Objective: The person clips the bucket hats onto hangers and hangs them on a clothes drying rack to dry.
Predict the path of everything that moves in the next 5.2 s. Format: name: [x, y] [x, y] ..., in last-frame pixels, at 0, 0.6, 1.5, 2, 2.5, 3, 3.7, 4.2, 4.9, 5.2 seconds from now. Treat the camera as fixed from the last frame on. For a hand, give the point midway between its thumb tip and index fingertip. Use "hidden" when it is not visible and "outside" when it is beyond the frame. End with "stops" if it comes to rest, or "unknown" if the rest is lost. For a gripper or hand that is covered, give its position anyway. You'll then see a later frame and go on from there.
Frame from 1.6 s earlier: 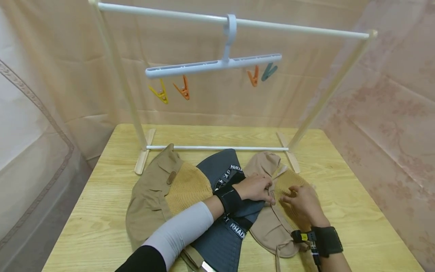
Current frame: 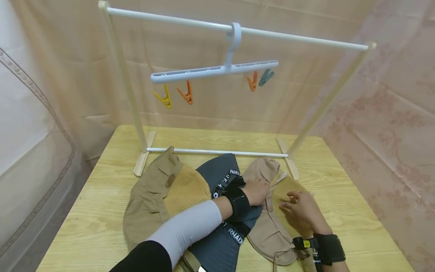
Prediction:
right hand: [284, 199] [299, 202] [312, 208] [312, 215] [313, 215] [311, 217] [311, 210] [318, 203] [318, 199] [318, 196]

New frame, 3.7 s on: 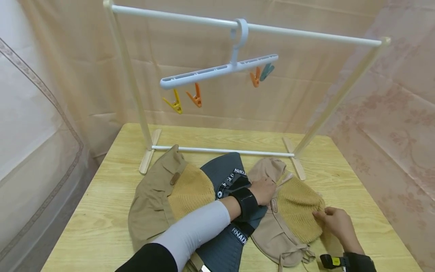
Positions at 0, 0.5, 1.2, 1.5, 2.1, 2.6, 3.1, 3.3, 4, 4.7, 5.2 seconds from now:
beige bucket hat with mustard knit crown and ties: [286, 211] [287, 211] [287, 209] [287, 209] [288, 208] [289, 205] [288, 201] [288, 200] [288, 198] stops
left hand: [274, 197] [272, 197] [272, 198] [272, 197] [278, 192] [279, 190] [281, 185] [281, 184] [282, 183] [284, 181] [285, 180]
right hand: [318, 212] [324, 205] [325, 200] [325, 198] [324, 192] [323, 186] [319, 179] [318, 177] [315, 174] [315, 170] [313, 169]

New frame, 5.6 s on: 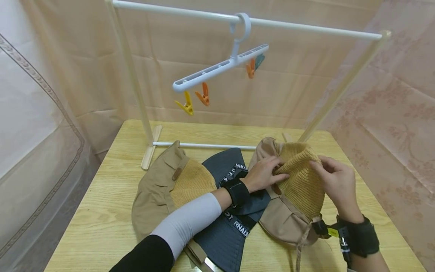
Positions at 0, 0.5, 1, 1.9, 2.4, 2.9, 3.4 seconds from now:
beige bucket hat with mustard knit crown and ties: [291, 187] [293, 186] [298, 183] [299, 170] [295, 165] [293, 162] [291, 158]
left hand: [288, 171] [288, 169] [291, 166] [290, 155] [286, 150] [283, 144] [280, 139]
right hand: [311, 159] [310, 157] [315, 152] [317, 148] [312, 143] [308, 133] [305, 122]

